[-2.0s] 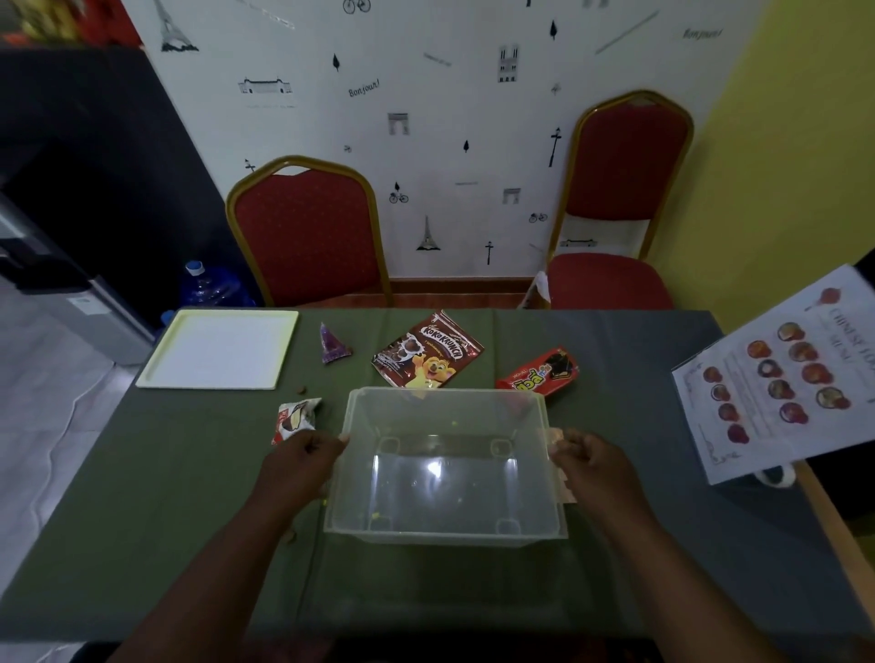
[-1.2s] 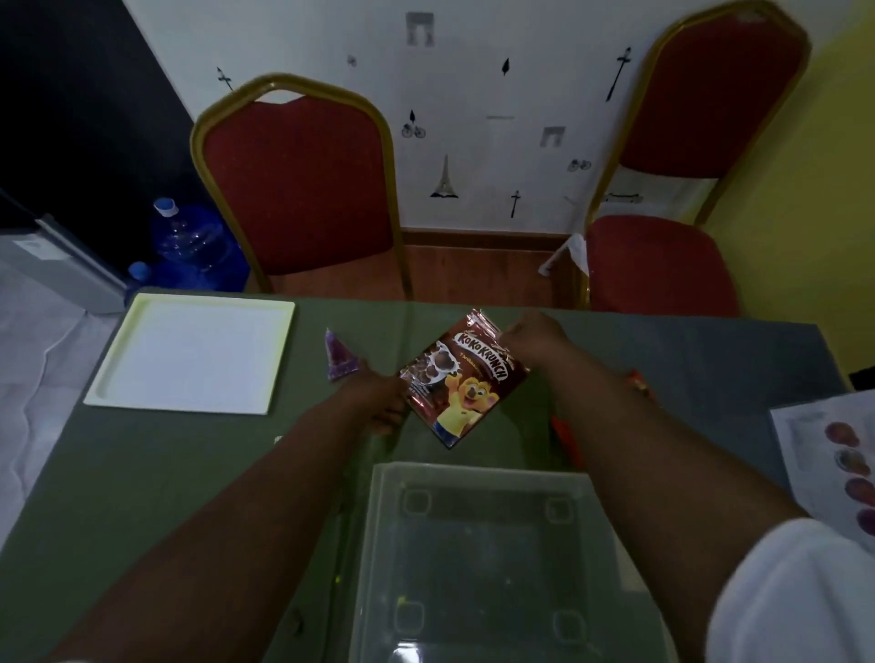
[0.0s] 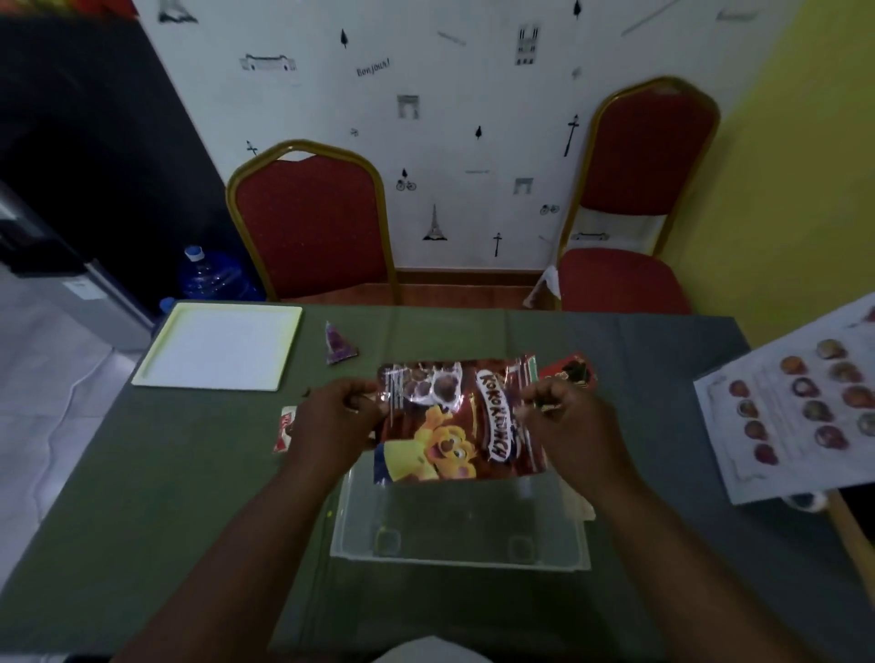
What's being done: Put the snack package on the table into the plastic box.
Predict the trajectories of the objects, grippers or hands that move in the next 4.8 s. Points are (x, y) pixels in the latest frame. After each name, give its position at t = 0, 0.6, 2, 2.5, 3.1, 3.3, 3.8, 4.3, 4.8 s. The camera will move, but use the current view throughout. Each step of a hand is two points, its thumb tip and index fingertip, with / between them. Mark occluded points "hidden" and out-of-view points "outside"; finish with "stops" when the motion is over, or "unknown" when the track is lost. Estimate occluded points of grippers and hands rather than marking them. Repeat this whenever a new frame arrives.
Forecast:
brown Koko Krunch packet: (458, 420) (446, 484) (437, 493) stops
red snack packet: (565, 373) (565, 373) (562, 386) (557, 326) (456, 471) (455, 475) (478, 499) (484, 510) (484, 510)
peach snack bar packet: (580, 499) (580, 499) (568, 456) (612, 427) (515, 459) (499, 481) (506, 485) (505, 507) (505, 507)
small white snack packet: (287, 429) (287, 429) (287, 429) (287, 429) (287, 429) (287, 429) (287, 429) (287, 429) (320, 428)
left hand: (379, 408)/(379, 394) (433, 471)/(431, 475) (551, 413)/(538, 377) (554, 355)/(539, 330) (458, 512)/(447, 483) (464, 505)/(451, 486) (483, 510)/(467, 474) (369, 376)/(355, 371) (312, 419)/(295, 381)
right hand: (519, 410)/(518, 402) (464, 486)/(462, 477) (575, 475)/(586, 465) (618, 423)/(618, 424) (522, 442)/(510, 446) (507, 462)/(496, 474) (492, 488)/(498, 483) (430, 381)/(435, 382) (326, 326)/(343, 330)

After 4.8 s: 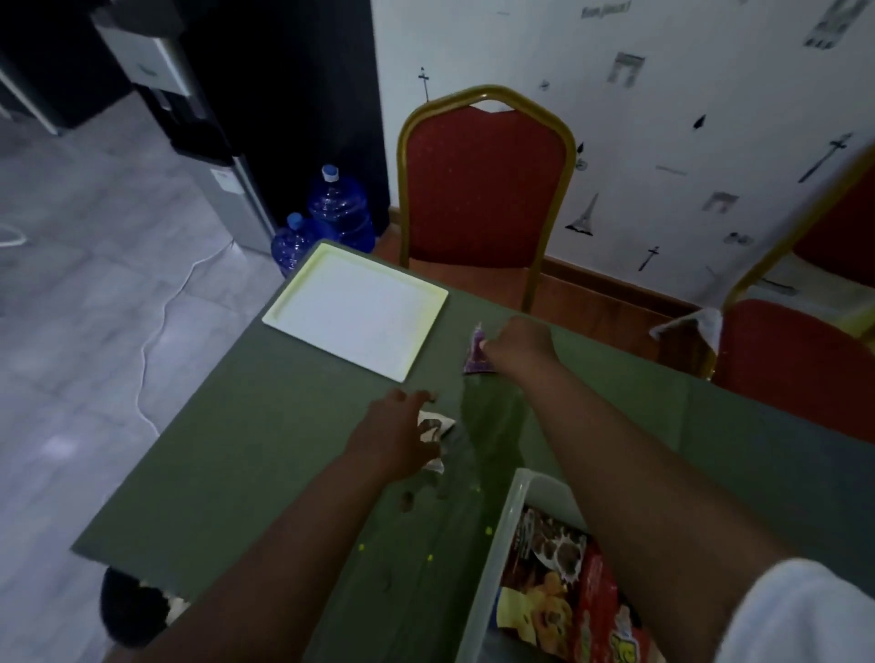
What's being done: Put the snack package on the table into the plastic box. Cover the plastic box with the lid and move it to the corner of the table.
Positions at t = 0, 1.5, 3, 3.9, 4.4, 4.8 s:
white lid with yellow rim: (357, 310) (357, 310) (357, 310) (361, 317) (418, 298) (592, 450)
small white snack packet: (432, 437) (548, 562) (523, 605) stops
purple triangular snack packet: (479, 353) (620, 596) (589, 623) hidden hidden hidden
left hand: (444, 449)/(432, 390) (575, 642)/(570, 591) (408, 405)/(389, 369) (320, 287)/(299, 281) (334, 262)/(325, 257) (480, 422)/(474, 411)
right hand: (484, 337)/(498, 345) (623, 615)/(632, 621) (518, 449)/(517, 450) (414, 314)/(425, 323) (514, 303)/(520, 297) (762, 507)/(771, 503)

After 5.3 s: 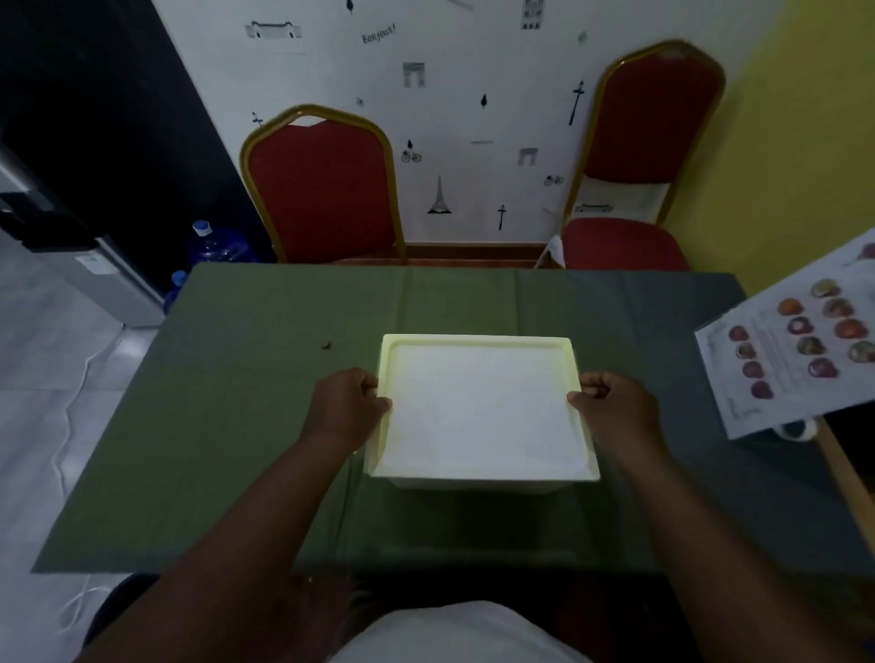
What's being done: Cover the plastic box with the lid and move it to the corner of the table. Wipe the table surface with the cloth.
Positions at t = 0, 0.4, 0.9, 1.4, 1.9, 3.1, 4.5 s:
clear plastic box: (481, 472) (482, 469) (385, 384) (226, 292) (221, 282) hidden hidden
white lid with yellow rim: (480, 407) (484, 411) (386, 329) (222, 249) (209, 242) hidden hidden
left hand: (385, 398)/(374, 384) (388, 403)/(372, 380) (275, 331)/(275, 320) (147, 235)/(134, 236) (150, 225)/(136, 229) (604, 313)/(592, 299) outside
right hand: (570, 395)/(575, 385) (572, 398)/(582, 388) (472, 306)/(480, 293) (288, 239)/(304, 232) (271, 243)/(284, 232) (761, 423)/(787, 418) outside

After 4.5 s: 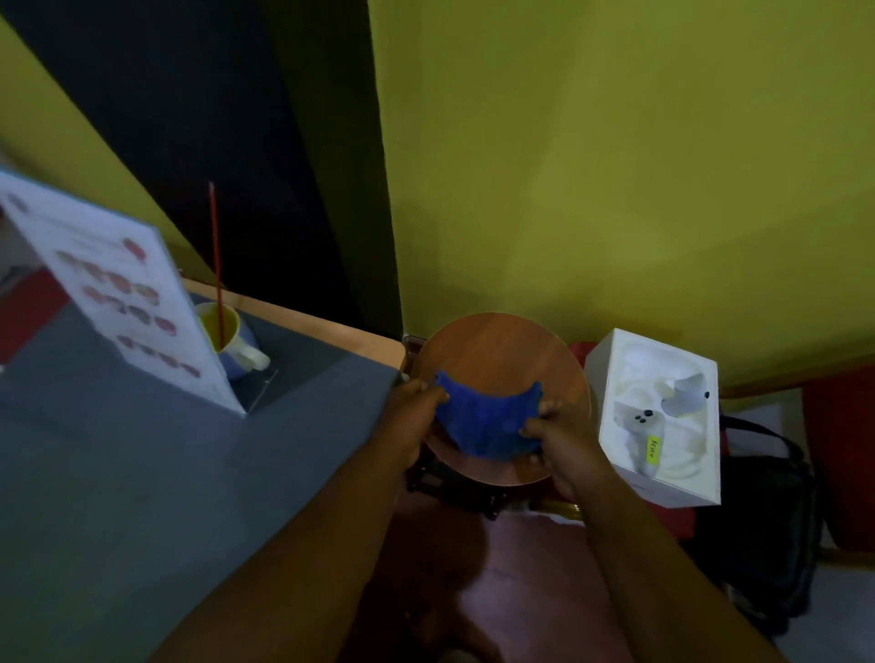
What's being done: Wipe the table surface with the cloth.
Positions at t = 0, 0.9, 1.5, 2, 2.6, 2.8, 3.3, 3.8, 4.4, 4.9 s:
blue cloth: (488, 417) outside outside outside outside outside outside outside outside hidden
left hand: (442, 400)/(444, 399) outside/(4, 585) outside outside outside outside outside outside outside outside
right hand: (522, 431)/(524, 411) (156, 652)/(163, 569) (90, 662)/(107, 606) (41, 600)/(55, 579) outside outside outside outside outside outside

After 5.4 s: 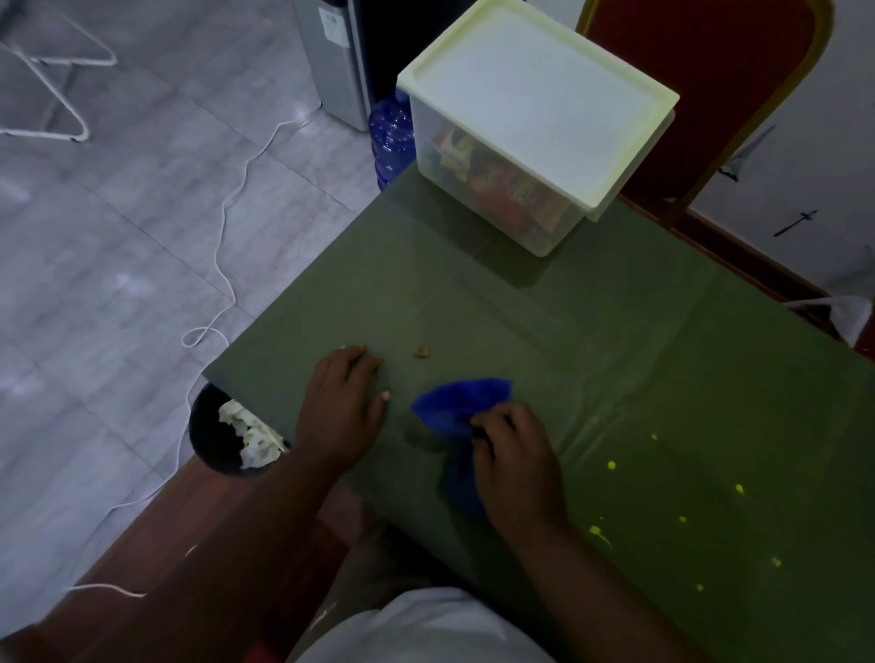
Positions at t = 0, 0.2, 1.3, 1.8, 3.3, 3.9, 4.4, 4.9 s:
blue cloth: (465, 431) (462, 345) (434, 333) (463, 378) (436, 343) (427, 333) (441, 343) (441, 343)
left hand: (382, 394)/(370, 367) (376, 394)/(364, 366) (342, 387)/(333, 359) (337, 382)/(328, 356) (324, 406)/(314, 375) (210, 471)/(175, 433) (99, 497)/(69, 485) (183, 466)/(168, 468)
right hand: (482, 441)/(480, 428) (469, 348)/(471, 334) (431, 323)/(428, 307) (457, 373)/(457, 359) (422, 344)/(422, 328) (316, 386)/(317, 345) (154, 449)/(167, 416) (265, 401)/(284, 387)

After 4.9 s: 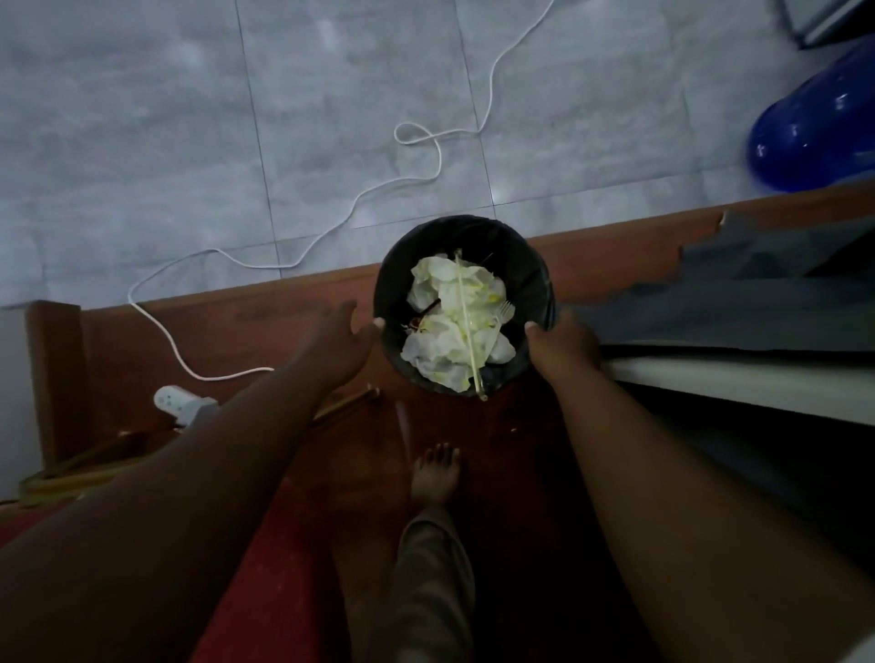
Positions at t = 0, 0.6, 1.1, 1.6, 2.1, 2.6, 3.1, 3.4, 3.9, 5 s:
black trash bin: (463, 306) (445, 319) (418, 433) outside outside outside outside outside outside outside
left hand: (380, 319)/(352, 298) (377, 309)/(375, 313) (220, 467)/(222, 474) outside outside outside outside outside outside outside
right hand: (528, 319)/(554, 315) (501, 315)/(503, 316) (582, 440)/(581, 398) outside unknown

